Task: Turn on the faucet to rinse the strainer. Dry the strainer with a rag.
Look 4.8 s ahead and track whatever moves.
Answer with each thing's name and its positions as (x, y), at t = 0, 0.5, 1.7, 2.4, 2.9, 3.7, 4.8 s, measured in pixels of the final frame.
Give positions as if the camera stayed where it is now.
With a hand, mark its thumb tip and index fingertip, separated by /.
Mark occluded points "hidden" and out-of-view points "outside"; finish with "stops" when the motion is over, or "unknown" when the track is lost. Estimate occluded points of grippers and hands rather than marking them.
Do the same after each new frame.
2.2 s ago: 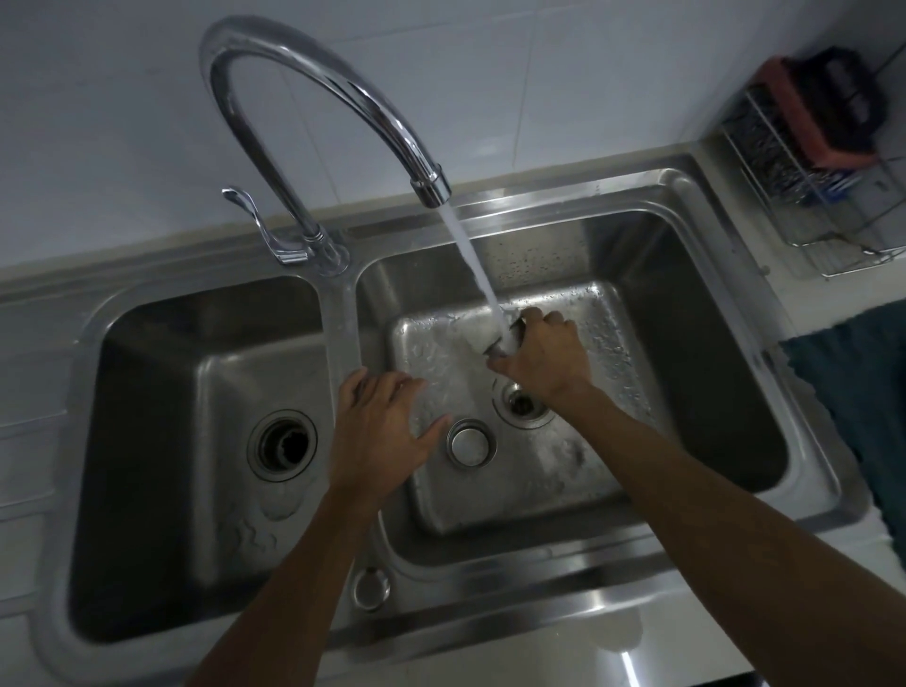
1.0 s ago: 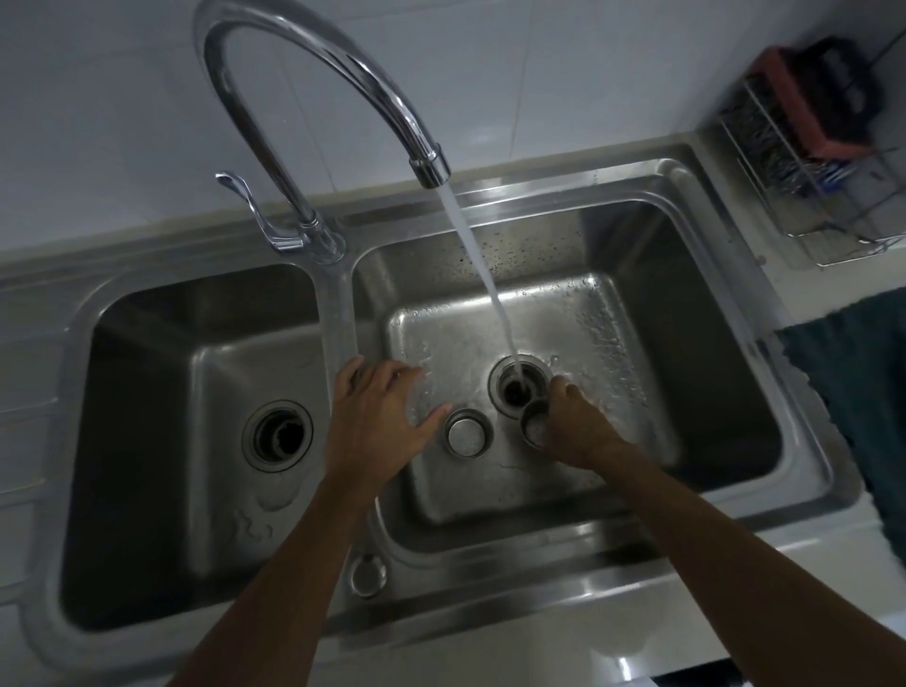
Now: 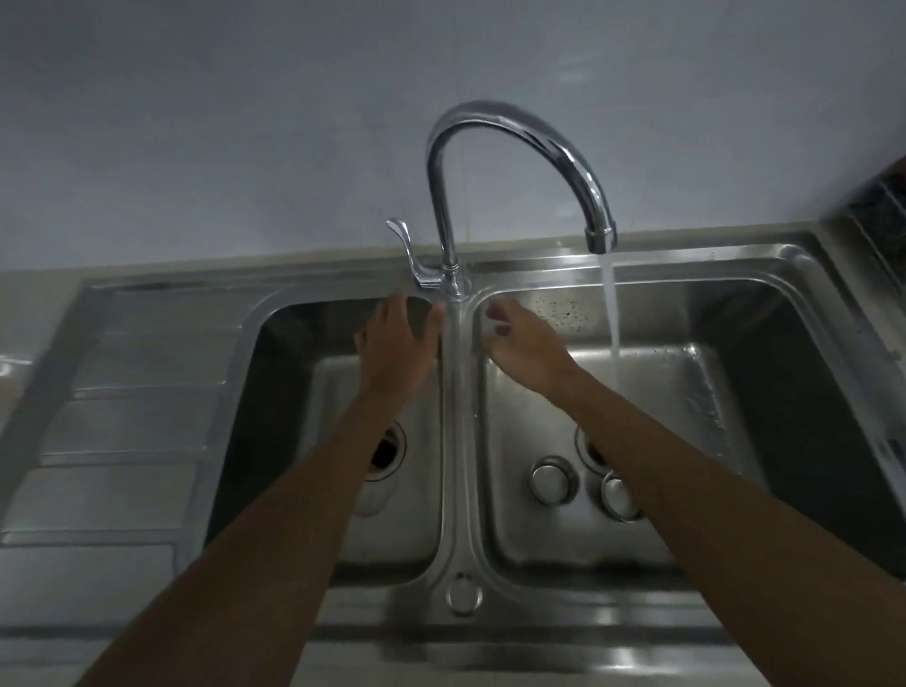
round metal sink strainer: (620, 494) (620, 494) (620, 494) (629, 494) (619, 396) (674, 413) (656, 481)
dark green rag: hidden hidden outside (774, 437) (712, 375) (707, 439) (796, 468)
left hand: (441, 308)/(411, 295) (389, 202)/(414, 225) outside (632, 528)/(641, 460) (604, 363)/(646, 383) (687, 387)/(696, 400) (681, 516)/(658, 453)
right hand: (470, 338)/(473, 316) (467, 289)/(448, 274) outside (767, 397)/(779, 417) (710, 380)/(709, 391) (702, 376)/(666, 387) (798, 412)/(801, 427)

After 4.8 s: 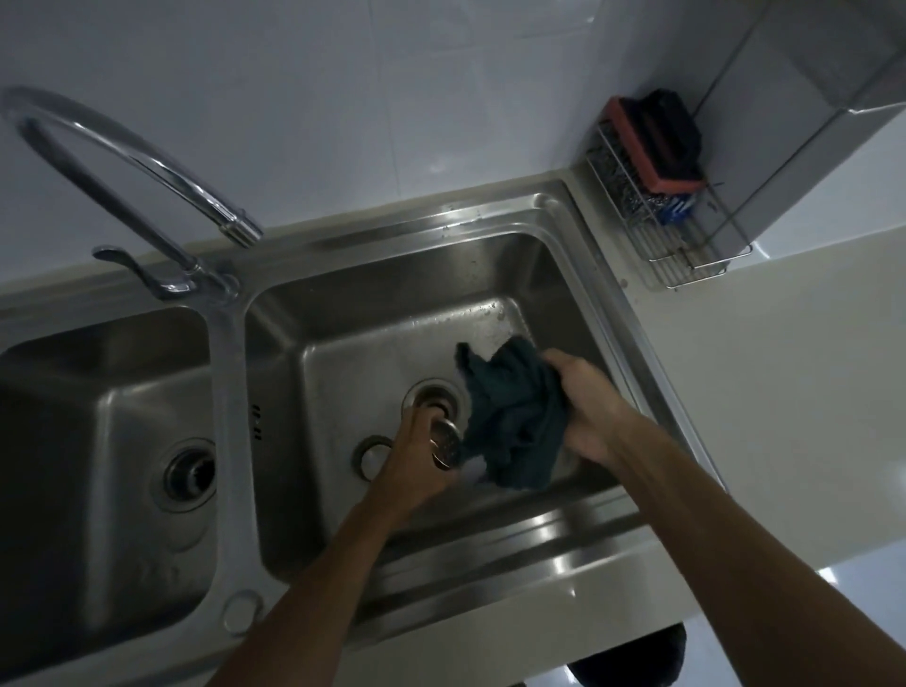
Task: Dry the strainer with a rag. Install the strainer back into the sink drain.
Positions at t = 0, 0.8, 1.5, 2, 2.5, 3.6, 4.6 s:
round metal sink strainer: (374, 458) (381, 460) (363, 425) (345, 391) (340, 393) (547, 386) (437, 415)
dark green rag: (512, 411) (508, 386) (332, 343) (382, 378) (383, 444) (781, 350) (753, 383)
left hand: (472, 468)/(450, 414) (389, 483)/(385, 432) (297, 339)/(344, 343) (359, 379)/(345, 370) (362, 423)/(329, 330) (585, 419)/(538, 329) (465, 434)/(406, 367)
right hand: (530, 355)/(516, 372) (518, 329)/(494, 339) (310, 374)/(311, 338) (370, 321)/(366, 335) (343, 394)/(345, 401) (806, 327)/(804, 311) (418, 451)/(425, 406)

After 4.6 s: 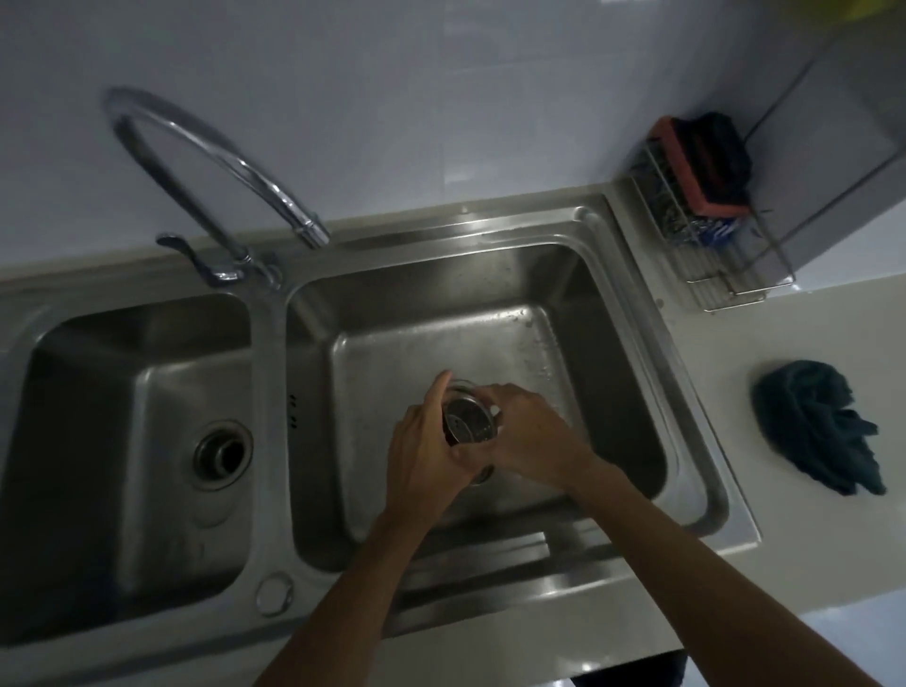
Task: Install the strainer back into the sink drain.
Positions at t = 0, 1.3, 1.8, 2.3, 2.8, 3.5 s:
round metal sink strainer: hidden (457, 451) (436, 436) (142, 434) (163, 461) (170, 466)
round metal sink strainer: (469, 419) (449, 410) stops
left hand: (496, 440)/(442, 370) (447, 477)/(403, 415) (421, 481)/(375, 418) (194, 497)/(137, 463) (161, 494)/(111, 460) (169, 497)/(116, 463)
right hand: (453, 454)/(461, 410) (435, 473)/(477, 412) (436, 463)/(458, 402) (192, 452)/(191, 375) (202, 478)/(195, 428) (207, 479)/(208, 438)

